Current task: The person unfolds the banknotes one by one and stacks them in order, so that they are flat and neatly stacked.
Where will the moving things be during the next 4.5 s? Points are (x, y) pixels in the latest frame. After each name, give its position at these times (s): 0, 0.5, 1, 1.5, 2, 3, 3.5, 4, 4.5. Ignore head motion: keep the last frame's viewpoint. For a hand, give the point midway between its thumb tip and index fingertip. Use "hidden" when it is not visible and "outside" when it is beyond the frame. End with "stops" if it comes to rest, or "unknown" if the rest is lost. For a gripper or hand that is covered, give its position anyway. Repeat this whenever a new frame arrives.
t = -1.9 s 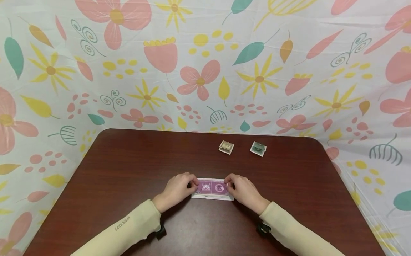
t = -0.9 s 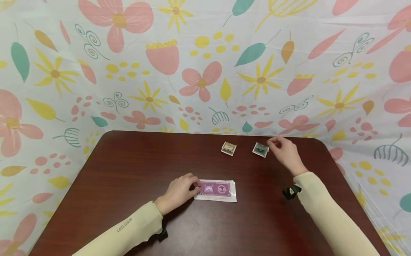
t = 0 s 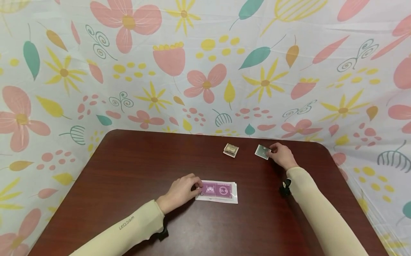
green banknote: (263, 152) (264, 153) (263, 155) (262, 160) (253, 167) (231, 186) (226, 192) (226, 192) (221, 184)
left hand: (208, 189) (208, 189) (209, 189) (209, 189) (209, 189) (218, 185) (224, 188) (223, 189) (218, 186)
right hand: (275, 151) (278, 153) (278, 153) (277, 157) (268, 162) (240, 175) (231, 181) (230, 178) (232, 172)

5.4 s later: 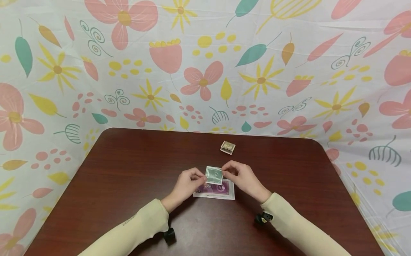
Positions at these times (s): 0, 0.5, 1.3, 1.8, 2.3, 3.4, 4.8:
green banknote: (215, 176) (216, 178) (215, 185) (216, 181) (215, 179) (213, 180) (212, 186)
left hand: (213, 179) (213, 182) (211, 170) (211, 174) (208, 173) (206, 177) (206, 185)
right hand: (228, 172) (230, 173) (231, 178) (236, 175) (238, 174) (234, 179) (233, 184)

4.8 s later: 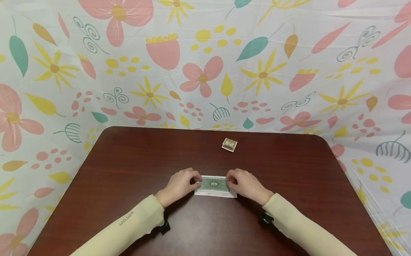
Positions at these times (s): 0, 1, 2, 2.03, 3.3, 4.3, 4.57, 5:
tan banknote: (229, 145) (229, 144) (231, 149) (231, 148) (231, 156) (219, 175) (216, 182) (216, 186)
left hand: (208, 183) (208, 183) (208, 183) (208, 183) (208, 183) (212, 175) (215, 177) (216, 182)
right hand: (234, 181) (242, 143) (243, 147) (243, 147) (245, 151) (230, 169) (226, 175) (223, 178)

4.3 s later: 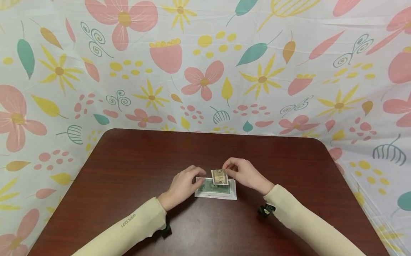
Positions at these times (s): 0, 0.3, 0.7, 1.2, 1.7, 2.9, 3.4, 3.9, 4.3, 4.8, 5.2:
tan banknote: (220, 177) (217, 183) (217, 187) (217, 186) (213, 179) (209, 173) (212, 176) (214, 179) (216, 180) stops
left hand: (212, 177) (215, 179) (216, 184) (216, 185) (213, 181) (210, 178) (212, 180) (213, 182) (209, 174) (214, 171) (212, 172)
right hand: (230, 171) (226, 177) (223, 179) (222, 178) (227, 170) (226, 172) (225, 174) (227, 175) (230, 177) stops

